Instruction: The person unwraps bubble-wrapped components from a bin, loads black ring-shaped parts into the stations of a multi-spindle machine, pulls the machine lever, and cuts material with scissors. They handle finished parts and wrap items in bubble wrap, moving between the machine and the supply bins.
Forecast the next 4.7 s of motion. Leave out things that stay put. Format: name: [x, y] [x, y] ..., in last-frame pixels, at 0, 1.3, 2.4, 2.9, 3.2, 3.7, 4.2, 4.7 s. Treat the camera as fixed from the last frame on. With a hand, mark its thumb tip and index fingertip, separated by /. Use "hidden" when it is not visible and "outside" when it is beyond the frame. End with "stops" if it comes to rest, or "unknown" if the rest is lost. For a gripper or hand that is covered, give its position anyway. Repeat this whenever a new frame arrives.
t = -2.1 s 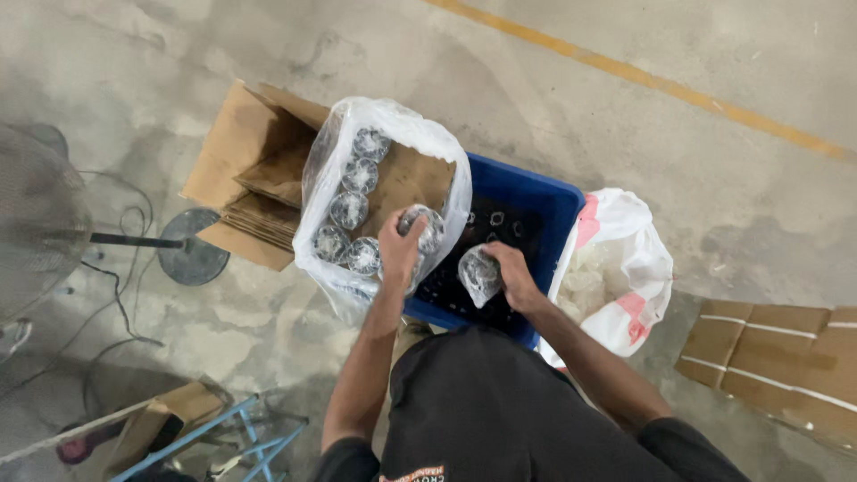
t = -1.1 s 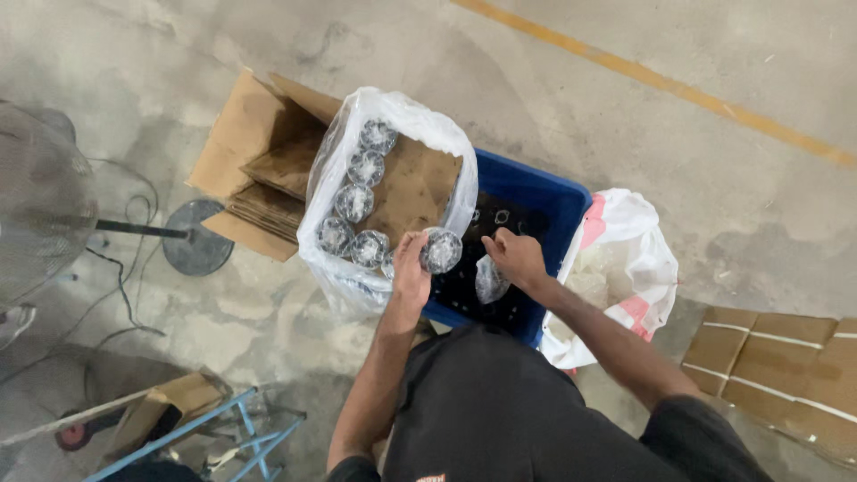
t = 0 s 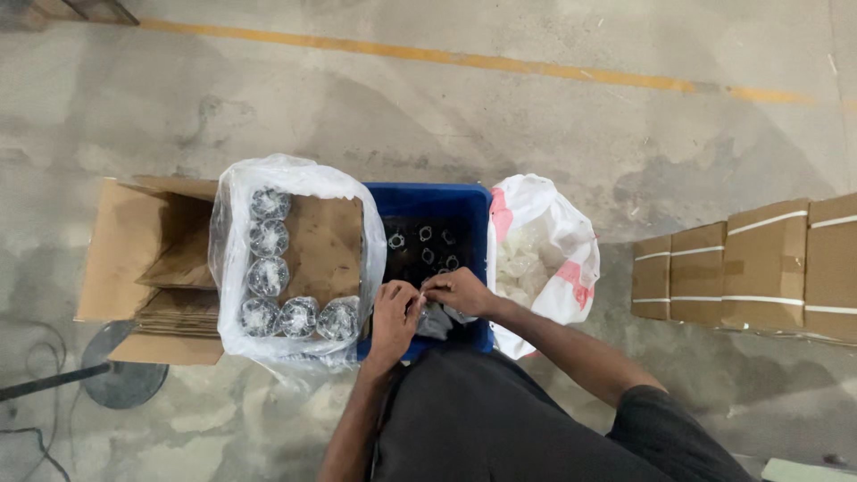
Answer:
clear plastic wrapper: [458, 313] [467, 336] [440, 321] [442, 311] [443, 306] [434, 320] [439, 326] [455, 310]
plastic-wrapped black ring part: [431, 319] [428, 276] [428, 276] [426, 277] [412, 278] [424, 282] [432, 283] hidden
left hand: [421, 300]/[416, 298] [351, 326]/[343, 330] [396, 330]/[392, 320] [396, 330]/[396, 323] [400, 295]/[394, 291] [404, 264]/[428, 264] [422, 272]/[423, 279] [433, 282]/[432, 263]
right hand: [427, 294]/[421, 289] [423, 311]/[416, 295] [434, 306]/[436, 305] [427, 282]/[431, 282] [412, 269]/[417, 279] [430, 291]/[423, 298] [442, 302]/[442, 309] [439, 272]/[432, 276]

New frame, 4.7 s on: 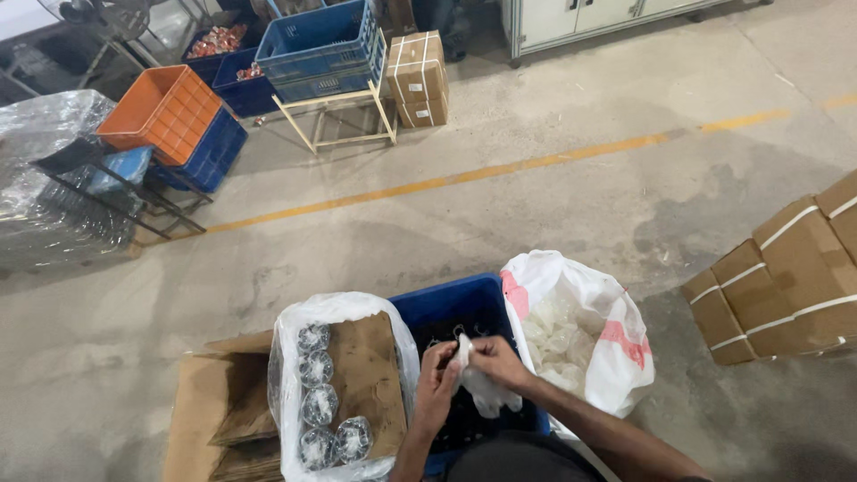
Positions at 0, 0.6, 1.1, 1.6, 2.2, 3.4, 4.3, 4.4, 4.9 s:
clear plastic wrapper: [489, 388] [513, 388] hidden hidden hidden hidden hidden hidden hidden
black ring-shaped stator: hidden hidden hidden hidden hidden [477, 350] outside outside outside
left hand: [458, 364]/[454, 348] [508, 389]/[511, 381] [448, 410]/[451, 409] [486, 441]/[482, 422] [463, 422]/[458, 408] [468, 371]/[463, 370] [470, 379]/[461, 366] stops
right hand: [466, 356]/[461, 362] [516, 386]/[521, 371] [563, 342]/[566, 332] [504, 406]/[501, 405] [468, 389]/[472, 379] [478, 345]/[490, 330] outside outside outside

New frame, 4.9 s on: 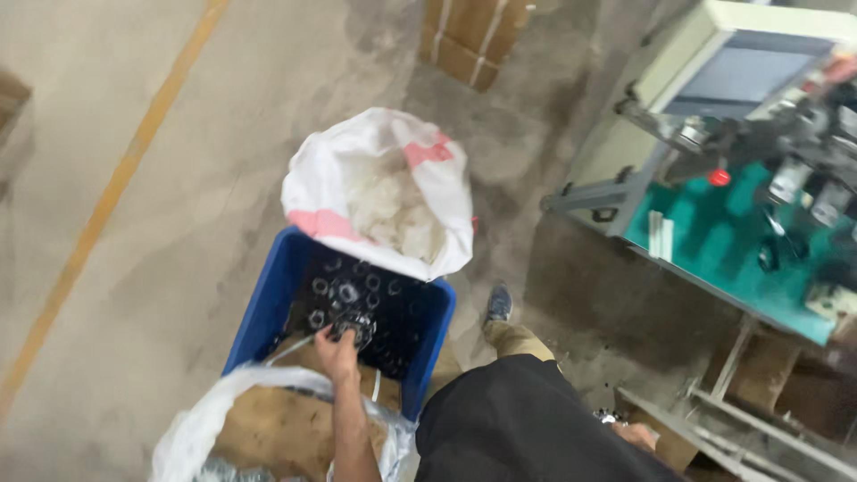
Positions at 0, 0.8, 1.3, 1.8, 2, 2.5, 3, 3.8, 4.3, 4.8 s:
black ring-shaped stator: [609, 419] [766, 311] [791, 268] [826, 276] [841, 290] outside stops
black ring-shaped stator: [354, 328] [623, 263] [738, 239] [743, 232] stops
black ring-shaped stator: hidden hidden hidden hidden hidden [812, 258] [812, 258] [810, 311] outside outside
left hand: [351, 322]/[332, 316] [630, 257]/[622, 243] [750, 233]/[748, 211] [783, 252]/[790, 259] [806, 267]/[808, 270] outside [792, 296]/[796, 265] [831, 287]/[799, 297] outside [779, 278]/[783, 250]
right hand: [595, 405]/[603, 418] [747, 292]/[732, 295] [755, 259]/[760, 264] [795, 274]/[766, 274] [808, 301]/[795, 301] outside [838, 329]/[819, 319] [811, 317]/[798, 313] [839, 297]/[830, 290] [822, 319]/[806, 312]

